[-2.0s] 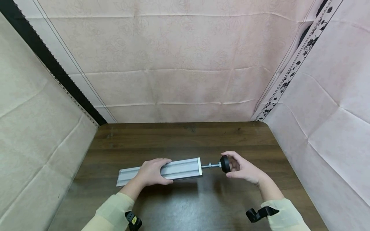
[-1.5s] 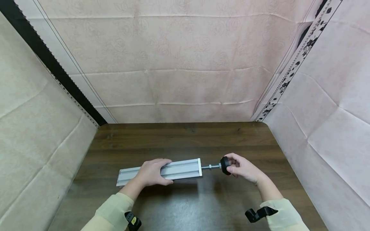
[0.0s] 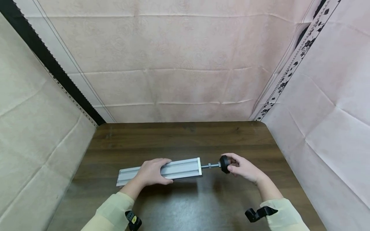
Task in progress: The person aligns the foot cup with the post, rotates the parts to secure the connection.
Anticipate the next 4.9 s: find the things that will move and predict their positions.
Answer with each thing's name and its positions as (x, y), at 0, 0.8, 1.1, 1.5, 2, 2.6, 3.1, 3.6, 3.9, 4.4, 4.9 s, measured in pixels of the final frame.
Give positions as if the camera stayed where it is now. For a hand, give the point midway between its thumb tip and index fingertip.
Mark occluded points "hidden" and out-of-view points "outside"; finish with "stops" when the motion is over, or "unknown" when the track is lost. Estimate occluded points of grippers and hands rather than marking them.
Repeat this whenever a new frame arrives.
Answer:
silver aluminium post: (160, 172) (159, 170) (159, 171) (159, 171) (158, 170) (159, 170) (161, 173) (163, 178) (164, 181) (165, 182) (166, 184)
black foot cup with threaded stem: (221, 164) (220, 163) (221, 163) (220, 163) (220, 162) (220, 162) (221, 166) (222, 175) (222, 178) stops
left hand: (171, 170) (170, 169) (170, 170) (170, 170) (169, 169) (170, 168) (172, 172) (175, 177) (176, 180) (176, 182) (178, 183)

